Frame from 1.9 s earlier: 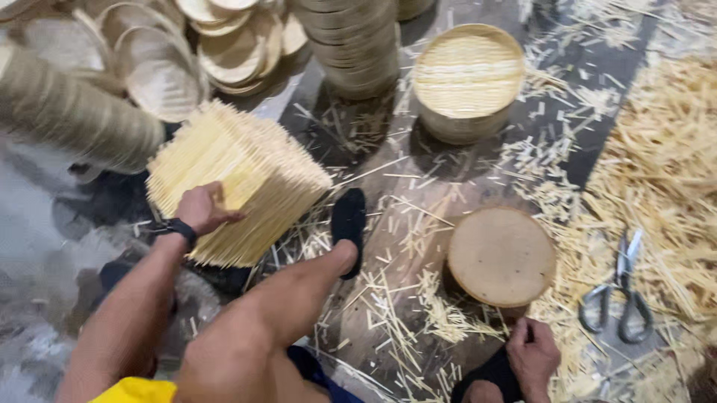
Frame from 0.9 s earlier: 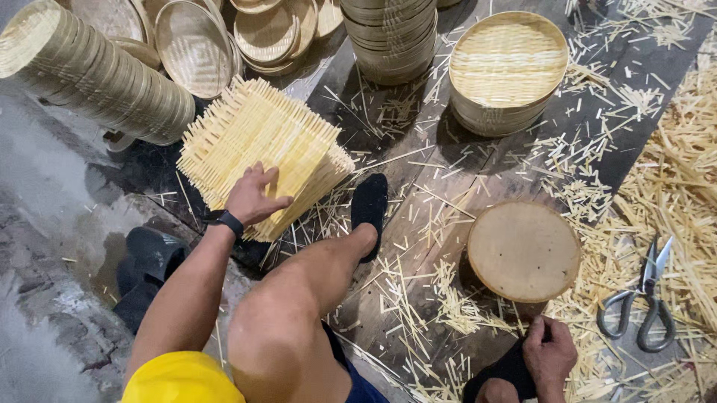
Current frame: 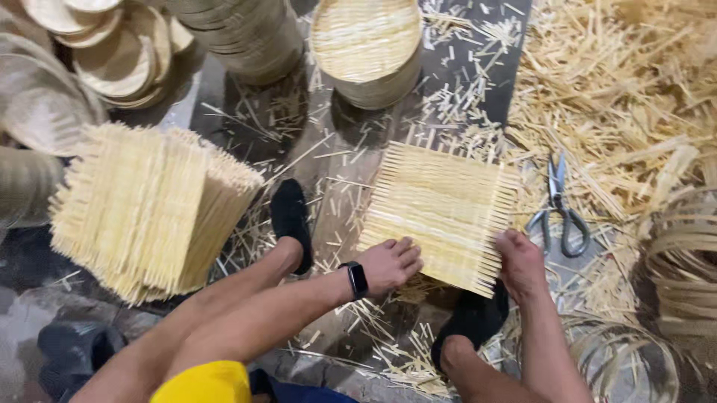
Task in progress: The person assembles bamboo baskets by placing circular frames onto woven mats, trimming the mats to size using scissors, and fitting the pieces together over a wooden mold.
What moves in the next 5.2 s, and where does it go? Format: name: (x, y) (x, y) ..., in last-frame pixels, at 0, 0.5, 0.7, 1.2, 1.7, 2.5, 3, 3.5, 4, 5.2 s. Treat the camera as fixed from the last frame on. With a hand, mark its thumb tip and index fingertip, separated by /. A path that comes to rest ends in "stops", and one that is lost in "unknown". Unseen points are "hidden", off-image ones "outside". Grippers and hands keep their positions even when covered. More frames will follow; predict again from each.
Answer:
woven bamboo mat: (439, 215) (445, 214) (455, 213) stops
thin bamboo hoop: hidden hidden hidden (638, 389) outside (500, 308) (483, 277) (478, 240) (463, 228) (450, 211)
left hand: (404, 271)/(421, 256) (391, 207)/(381, 196) (396, 207)/(384, 194) (376, 193)/(354, 173) (461, 206)/(465, 194) (486, 185)/(486, 232) (457, 178)/(456, 217) (422, 154)/(426, 181) (404, 156)/(405, 172) (404, 196)/(398, 191)
right hand: (502, 234)/(499, 235) (493, 240)/(496, 235) (512, 248)/(525, 241) outside outside (504, 245)/(518, 231) (496, 221)/(509, 211) (597, 182)/(560, 204) (563, 170)/(546, 203) (505, 218)/(512, 213)

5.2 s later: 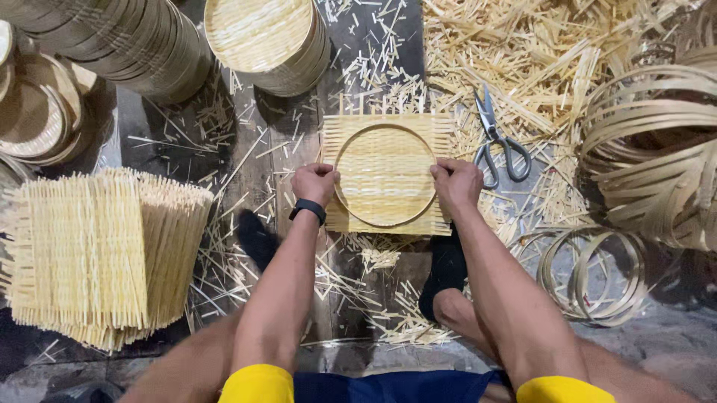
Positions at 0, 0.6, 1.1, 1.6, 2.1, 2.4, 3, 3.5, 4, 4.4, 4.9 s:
woven bamboo mat: (387, 174) (387, 174) (387, 174) (398, 156) (384, 171) (384, 175) (386, 174) (378, 165) (364, 175) (369, 159) (368, 167)
thin bamboo hoop: (385, 175) (387, 174) (384, 176) (395, 166) (385, 175) (384, 178) (386, 177) (378, 167) (364, 184) (366, 168) (368, 173)
round wooden mold: hidden hidden hidden hidden hidden hidden hidden hidden (364, 182) (367, 164) (370, 174)
large metal scissors: (495, 138) (495, 138) (495, 138) (495, 138) (495, 138) (495, 138) (495, 138) (495, 138) (485, 144) (482, 163) (472, 159)
left hand: (336, 172)/(329, 169) (337, 174)/(330, 169) (338, 174)/(333, 170) (385, 123)/(386, 117) (380, 121)/(382, 124) (380, 120)/(377, 128) (364, 125)/(360, 139) (362, 128)/(354, 134) (348, 222)/(350, 209) (394, 171)/(342, 137) (392, 201)/(361, 144)
right hand: (434, 167)/(440, 159) (435, 168)/(441, 160) (433, 168)/(439, 162) (360, 218)/(362, 187) (390, 142)/(409, 134) (400, 121)/(405, 147) (400, 115)/(407, 143) (517, 119)/(539, 126) (480, 186)/(502, 171) (477, 195)/(481, 190) (433, 184)/(436, 196)

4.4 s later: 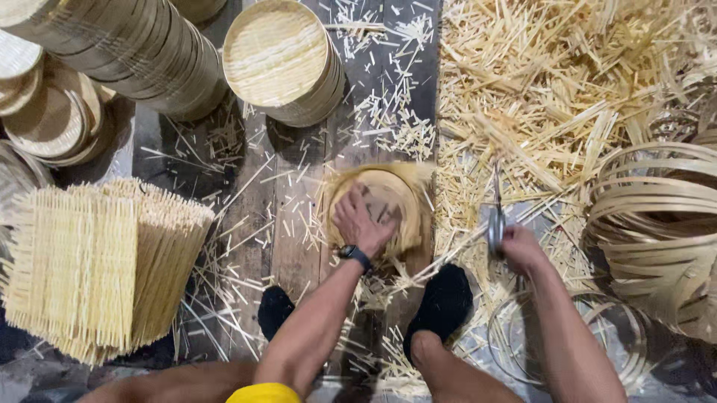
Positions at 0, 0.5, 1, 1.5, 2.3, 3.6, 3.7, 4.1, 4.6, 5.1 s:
woven bamboo mat: (378, 206) (376, 215) (376, 223) (376, 222) (390, 224) (381, 220) (383, 221) (382, 224) (376, 225) (375, 227)
thin bamboo hoop: (375, 213) (376, 219) (376, 225) (376, 224) (390, 226) (381, 222) (383, 223) (382, 227) (377, 228) (376, 230)
round wooden mold: (376, 209) (378, 220) (379, 225) (378, 224) (393, 225) (382, 222) (384, 223) (384, 228) (378, 227) (378, 230)
large metal scissors: (496, 218) (476, 231) (446, 226) (450, 244) (455, 222) (446, 210) (435, 207) (434, 206) (434, 210) (445, 213)
left hand: (403, 218)/(354, 181) (398, 249)/(372, 190) (386, 245)/(369, 193) (391, 239)/(365, 191) (395, 244)/(386, 190) (391, 252)/(392, 213) (389, 254)/(396, 217) (379, 262)/(399, 223) (398, 243)/(369, 195) (375, 258)/(388, 201)
right hand: (489, 248)/(493, 242) (437, 246)/(439, 256) (425, 252)/(435, 256) (439, 263)/(464, 269) (461, 236)/(485, 231) (453, 224)/(477, 217) (447, 220)/(470, 215) (455, 227)/(469, 215) (450, 223)/(469, 215) (455, 227)/(474, 220)

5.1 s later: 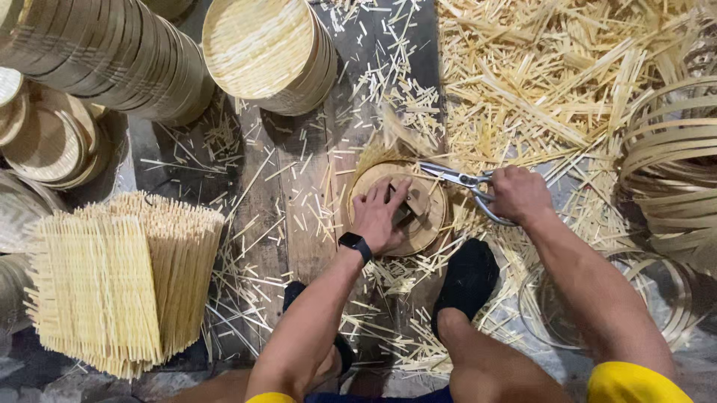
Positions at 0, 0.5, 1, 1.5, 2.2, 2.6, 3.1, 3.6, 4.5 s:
woven bamboo mat: (397, 205) (393, 204) (401, 209) (400, 214) (412, 218) (411, 219) (410, 217) (407, 190) (410, 167)
thin bamboo hoop: (398, 207) (394, 207) (401, 211) (400, 215) (412, 218) (411, 219) (410, 217) (407, 190) (410, 167)
round wooden mold: (400, 207) (395, 206) (402, 212) (402, 216) (411, 222) (410, 222) (410, 217) (406, 189) (424, 191)
large metal scissors: (469, 181) (459, 181) (450, 178) (448, 181) (526, 154) stops
left hand: (399, 236)/(407, 176) (424, 218)/(401, 176) (416, 238)/(423, 192) (410, 245)/(429, 216) (406, 172)/(399, 172) (396, 170)/(392, 168) (368, 210)/(362, 208) (392, 227)/(394, 226) (393, 180)/(395, 161)
right hand: (481, 195)/(501, 185) (472, 193)/(493, 179) (469, 191)/(489, 179) (470, 189)/(486, 175) (447, 203)/(454, 204) (447, 204)/(457, 205) (453, 217)/(458, 220) (441, 219)/(447, 222) (419, 204)/(423, 187)

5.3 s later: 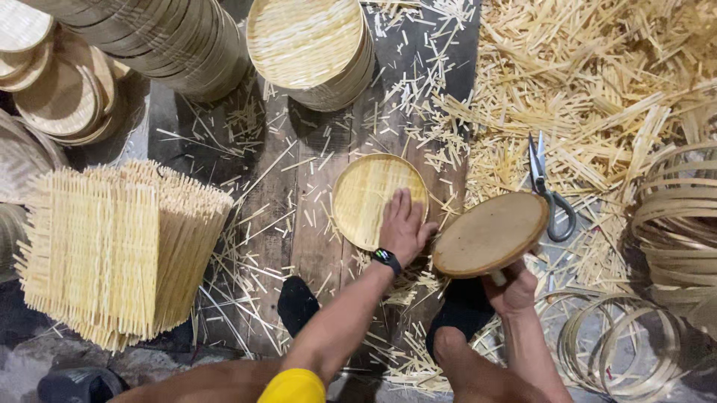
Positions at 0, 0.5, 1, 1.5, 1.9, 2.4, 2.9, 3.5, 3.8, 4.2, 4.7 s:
woven bamboo mat: (379, 201) (318, 39) (288, 20) (292, 19) (290, 18) (303, 18) stops
thin bamboo hoop: (380, 201) (318, 39) (288, 20) (292, 19) (290, 18) (303, 18) stops
round wooden mold: (490, 235) (411, 221) (402, 218) (397, 216) (396, 218) (365, 221) (365, 221) (365, 221) hidden hidden hidden
woven bamboo mat: (90, 255) (90, 255) (90, 255) (90, 255) (90, 255) (66, 254) (41, 245) outside (362, 211) (406, 207) (413, 206)
left hand: (430, 223)/(413, 197) (329, 112)/(338, 109) (294, 90)/(306, 73) (296, 89)/(309, 75) (296, 83)/(307, 67) (150, 260)/(77, 230) (84, 289)/(71, 278) outside (353, 272)/(361, 254) (347, 205)/(332, 189) (361, 212)/(353, 209)
right hand: (512, 260)/(497, 241) (440, 242)/(426, 234) (461, 228)/(450, 227) (440, 226)/(437, 223) (442, 227)/(436, 221) (425, 252)/(420, 251) (454, 304)/(447, 301) (518, 300)/(503, 295) (503, 262)/(485, 257) (454, 224)/(458, 219) (463, 220)/(470, 213)

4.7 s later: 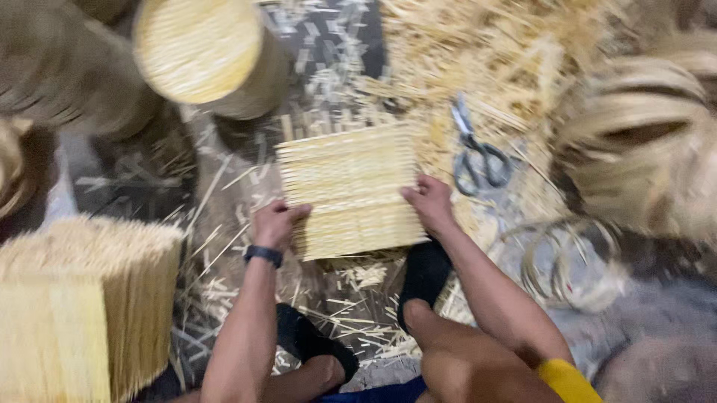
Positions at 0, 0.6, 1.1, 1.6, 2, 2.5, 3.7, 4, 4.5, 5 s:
thin bamboo hoop: hidden (613, 277) (658, 286) (412, 235) (377, 285) (414, 322) (348, 192) (353, 190) stops
left hand: (307, 210)/(299, 210) (294, 197)/(253, 192) (279, 188)/(253, 176) (303, 177)/(329, 183) (314, 192)/(345, 212) (297, 190)/(329, 242) (286, 186)/(285, 175) (304, 197)/(297, 189) (306, 198)/(298, 191) (307, 201)/(299, 195)
right hand: (402, 191)/(408, 183) (580, 293)/(578, 289) (619, 292)/(622, 284) (516, 147)/(486, 172) (358, 256)/(347, 235) (332, 253)/(337, 252) (401, 181)/(407, 173) stops

